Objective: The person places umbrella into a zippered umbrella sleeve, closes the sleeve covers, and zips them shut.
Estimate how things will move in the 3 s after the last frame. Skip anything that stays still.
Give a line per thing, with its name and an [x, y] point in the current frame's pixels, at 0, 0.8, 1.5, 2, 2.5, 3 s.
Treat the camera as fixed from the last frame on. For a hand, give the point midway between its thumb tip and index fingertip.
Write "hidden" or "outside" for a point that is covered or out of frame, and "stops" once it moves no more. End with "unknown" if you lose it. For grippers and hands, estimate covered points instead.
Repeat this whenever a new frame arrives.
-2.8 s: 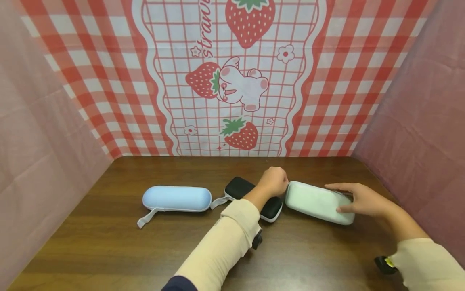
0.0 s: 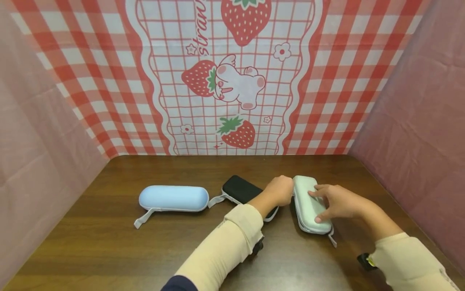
left hand: [292, 193] [297, 216] [294, 217] [291, 208] [294, 216] [294, 216]

